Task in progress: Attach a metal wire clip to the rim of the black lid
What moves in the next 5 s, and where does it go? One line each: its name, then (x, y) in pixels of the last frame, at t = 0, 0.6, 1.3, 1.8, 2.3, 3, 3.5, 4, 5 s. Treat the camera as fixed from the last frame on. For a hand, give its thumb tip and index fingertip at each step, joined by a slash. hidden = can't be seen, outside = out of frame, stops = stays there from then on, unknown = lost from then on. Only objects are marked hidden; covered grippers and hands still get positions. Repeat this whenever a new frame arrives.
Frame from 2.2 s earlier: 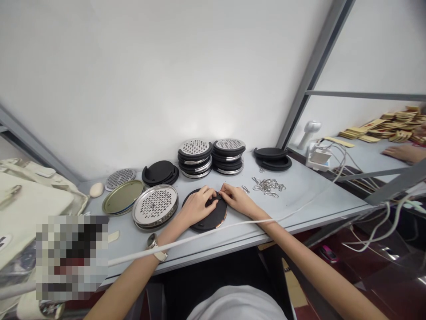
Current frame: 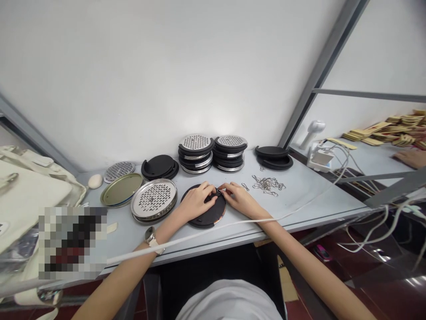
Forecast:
right hand: (224, 191)/(219, 191) (224, 191)/(224, 196) (223, 192)/(223, 198) (223, 192)/(223, 198) (223, 192)/(223, 199) (223, 192)/(224, 200) (223, 192)/(224, 199) (223, 192)/(223, 199) (222, 192)/(221, 197)

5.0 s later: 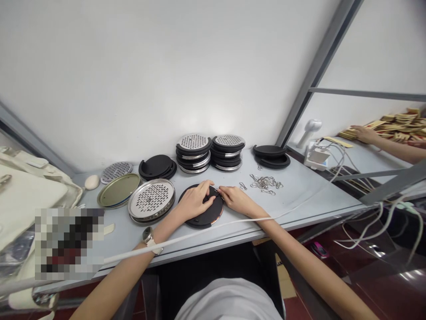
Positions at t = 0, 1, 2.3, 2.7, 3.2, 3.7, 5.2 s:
round black lid: (201, 206) (201, 207) (204, 215) stops
left hand: (213, 198)/(215, 188) (213, 198)/(212, 195) (218, 199)/(214, 201) stops
right hand: (220, 191)/(219, 197) (220, 192)/(221, 200) (221, 194)/(221, 201) (220, 194)/(221, 204) stops

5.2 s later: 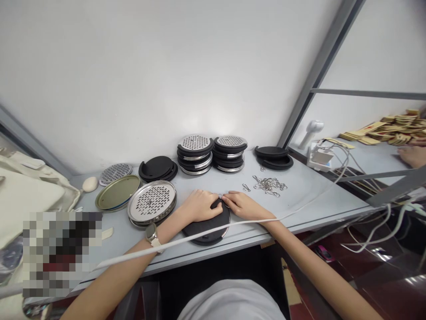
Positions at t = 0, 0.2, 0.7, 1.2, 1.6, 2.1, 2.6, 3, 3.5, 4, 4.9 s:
left hand: (220, 204)/(215, 205) (220, 204)/(215, 205) (220, 205)/(221, 198) (220, 205)/(220, 200) (220, 205)/(221, 198) (220, 205)/(221, 199) (221, 205)/(221, 199) stops

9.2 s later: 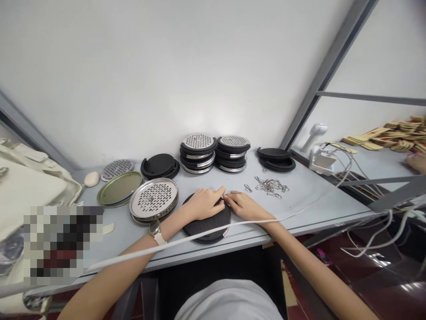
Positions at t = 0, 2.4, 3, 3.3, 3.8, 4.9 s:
left hand: (224, 203)/(222, 198) (230, 270)/(238, 259) (218, 244)/(225, 218) (220, 246)/(224, 219) stops
right hand: (225, 197)/(226, 207) (224, 196)/(226, 208) (224, 199)/(231, 214) (225, 201)/(232, 214) (227, 201)/(229, 209) (227, 202)/(231, 210)

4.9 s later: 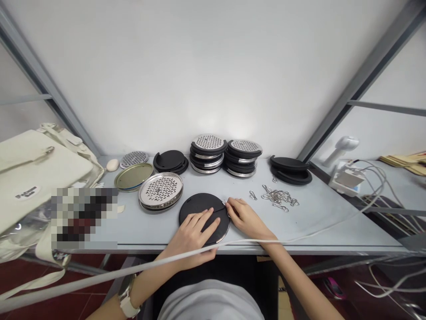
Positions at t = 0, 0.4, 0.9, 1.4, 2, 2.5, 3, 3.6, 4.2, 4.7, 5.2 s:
right hand: (228, 205)/(231, 213) (229, 205)/(230, 213) (229, 204)/(229, 214) (228, 204)/(229, 215) (227, 206)/(228, 215) (229, 210)/(234, 218) (230, 212)/(236, 220) (230, 204)/(230, 207) (227, 207)/(233, 217) (229, 203)/(229, 209) (227, 204)/(229, 212)

